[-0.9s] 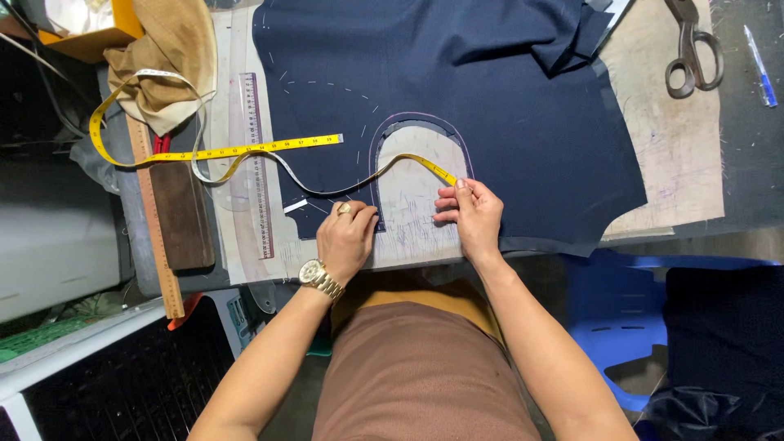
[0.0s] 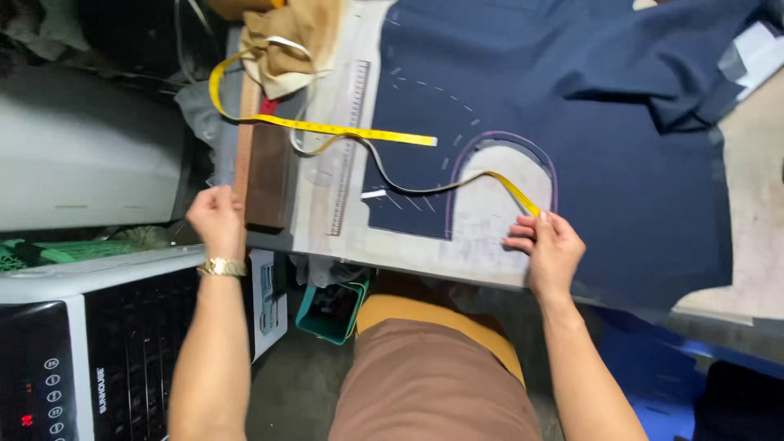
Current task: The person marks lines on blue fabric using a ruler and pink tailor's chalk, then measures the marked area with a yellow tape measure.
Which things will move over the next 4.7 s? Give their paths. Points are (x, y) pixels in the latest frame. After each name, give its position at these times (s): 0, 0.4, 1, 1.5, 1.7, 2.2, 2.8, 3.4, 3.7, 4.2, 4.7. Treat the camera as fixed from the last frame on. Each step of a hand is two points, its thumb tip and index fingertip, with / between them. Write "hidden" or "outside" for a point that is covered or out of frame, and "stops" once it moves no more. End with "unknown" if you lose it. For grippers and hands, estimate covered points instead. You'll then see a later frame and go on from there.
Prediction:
yellow tape measure: (343, 134) (346, 136) (355, 136) (362, 129) (374, 126) (407, 136) (483, 152) (506, 159) (524, 166) (541, 171) (540, 171)
left hand: (228, 189)/(230, 191) (208, 197)/(214, 194) (220, 236)/(216, 231) (446, 196)/(457, 192) (528, 242)/(541, 233) (514, 220)/(545, 220) (586, 254)/(582, 255) stops
right hand: (543, 216)/(536, 212) (548, 213)/(542, 212) (550, 215)/(545, 214) (522, 248)/(518, 234) (530, 261)/(531, 243) (518, 273)/(519, 262) (583, 270)/(576, 278) (585, 271)/(576, 280) (582, 272)/(574, 282) (582, 273)/(573, 281) (588, 270)/(576, 275)

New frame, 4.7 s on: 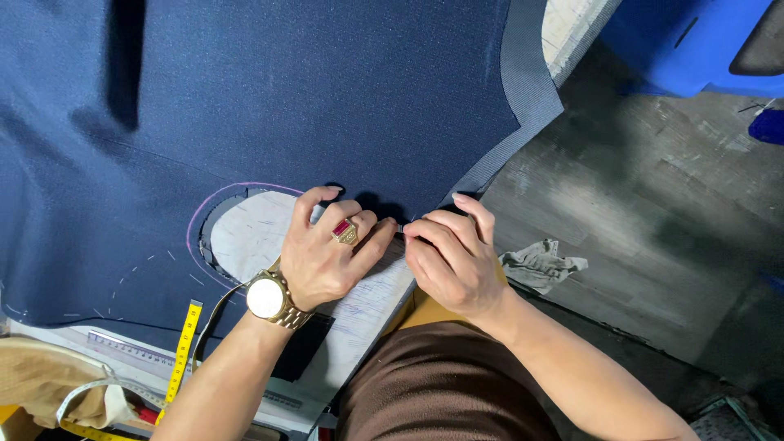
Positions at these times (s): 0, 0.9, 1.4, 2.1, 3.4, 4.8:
yellow tape measure: (190, 349) (180, 346) (176, 345) (170, 350) (45, 381) outside
left hand: (387, 230)/(392, 229) (344, 221)/(355, 212) (347, 222)/(353, 216) (345, 218)/(351, 213) (289, 210)/(304, 202) (290, 205)/(292, 203)
right hand: (410, 230)/(411, 248) (412, 230)/(409, 247) (413, 228)/(410, 248) (412, 228)/(412, 248) (361, 211)/(367, 231) (308, 203)/(320, 220)

